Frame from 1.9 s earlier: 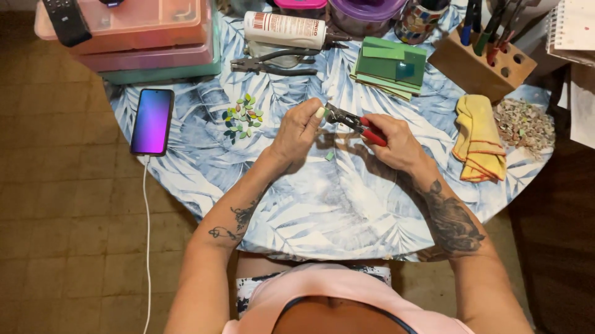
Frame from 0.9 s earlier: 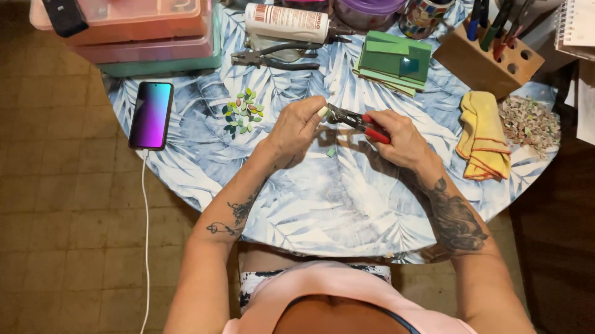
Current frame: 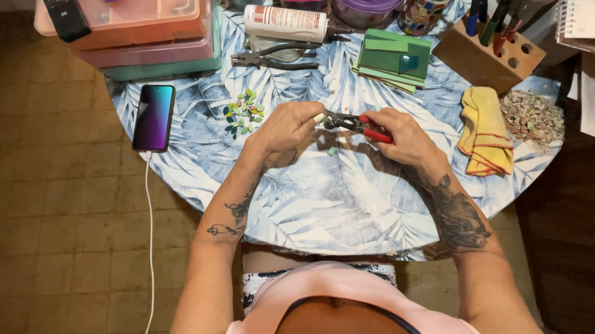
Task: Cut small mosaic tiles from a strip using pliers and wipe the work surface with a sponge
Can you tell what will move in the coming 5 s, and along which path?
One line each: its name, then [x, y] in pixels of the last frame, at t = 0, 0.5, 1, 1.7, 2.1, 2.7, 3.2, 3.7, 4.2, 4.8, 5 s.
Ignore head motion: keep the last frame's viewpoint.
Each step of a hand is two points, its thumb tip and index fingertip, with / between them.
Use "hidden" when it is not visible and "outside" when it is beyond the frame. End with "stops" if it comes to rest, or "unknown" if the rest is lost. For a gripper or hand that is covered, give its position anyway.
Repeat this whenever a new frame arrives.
red-handled tile nippers: [358, 125] [362, 120] [362, 117] [362, 119] [362, 120] [361, 120] [360, 118] [367, 116] [372, 109] [367, 115] [376, 105]
small green tile piece: [324, 120] [327, 113] [330, 109] [329, 112] [328, 112] [328, 114] [327, 109] [338, 124] [348, 138] [355, 133] [331, 110]
left hand: [317, 119]/[328, 115] [323, 112]/[324, 117] [323, 106]/[323, 115] [323, 108]/[323, 118] [323, 108]/[322, 118] [326, 110]/[324, 118] [323, 107]/[322, 116] [347, 137]/[343, 144] [349, 136]/[344, 149] [351, 133]/[352, 138] [328, 113]/[333, 120]
right hand: [373, 143]/[364, 115] [374, 137]/[369, 112] [377, 136]/[370, 110] [378, 138]/[369, 119] [374, 137]/[366, 112] [373, 137]/[366, 115] [371, 136]/[366, 114] [353, 143]/[355, 124] [352, 143]/[356, 121] [356, 134]/[357, 114] [370, 128]/[368, 111]

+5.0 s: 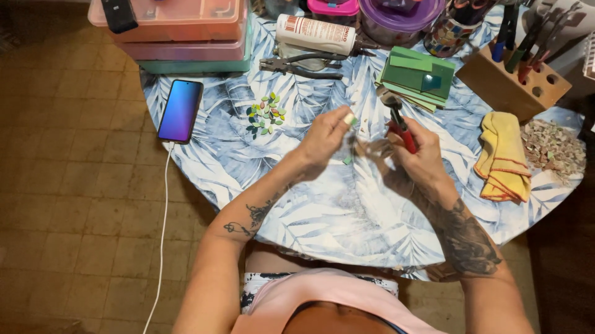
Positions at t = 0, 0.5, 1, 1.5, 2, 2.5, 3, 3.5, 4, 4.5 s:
red-handled tile nippers: [398, 121] [379, 133] [378, 137] stops
left hand: [350, 124]/[354, 131] [343, 114]/[341, 124] [345, 118]/[343, 125] [341, 111]/[339, 121] [347, 116]/[344, 123] [348, 118]/[346, 126] [344, 116]/[344, 125] [347, 116]/[343, 125] [347, 119]/[346, 127] [346, 124]/[346, 127]
right hand: [390, 142]/[390, 126] [392, 154]/[387, 130] [390, 160]/[384, 133] [392, 158]/[387, 134] [390, 158]/[386, 132] [390, 158]/[386, 134] [390, 156]/[385, 137] [387, 157]/[384, 131] [392, 159]/[386, 139] [388, 160]/[383, 132]

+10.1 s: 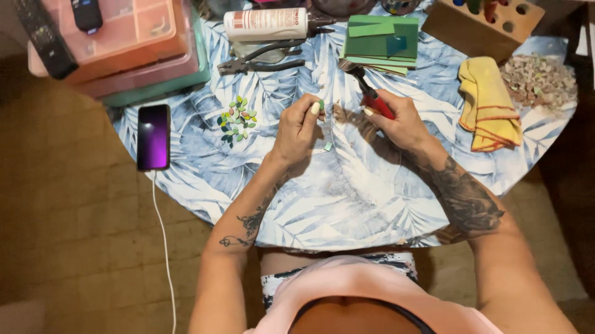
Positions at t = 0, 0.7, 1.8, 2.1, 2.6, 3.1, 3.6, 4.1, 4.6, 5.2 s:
red-handled tile nippers: [366, 89] [366, 95] [364, 109] [371, 104] [364, 110] [362, 111] [353, 109] [347, 122] stops
small green tile piece: [321, 105] [333, 114] [345, 128] [348, 132] [346, 131] [342, 129] [326, 123] [309, 115] stops
left hand: [315, 105]/[323, 112] [343, 126]/[338, 121] [343, 133]/[345, 136] [343, 136]/[344, 138] [340, 134]/[346, 136] [338, 127]/[345, 133] [315, 110]/[316, 119] [305, 106]/[305, 115] stops
right hand: [369, 117]/[366, 103] [361, 123]/[358, 100] [354, 136]/[351, 113] [356, 134]/[355, 111] [354, 135]/[351, 115] [352, 134]/[350, 115] [358, 133]/[354, 111] [360, 139]/[350, 117] stops

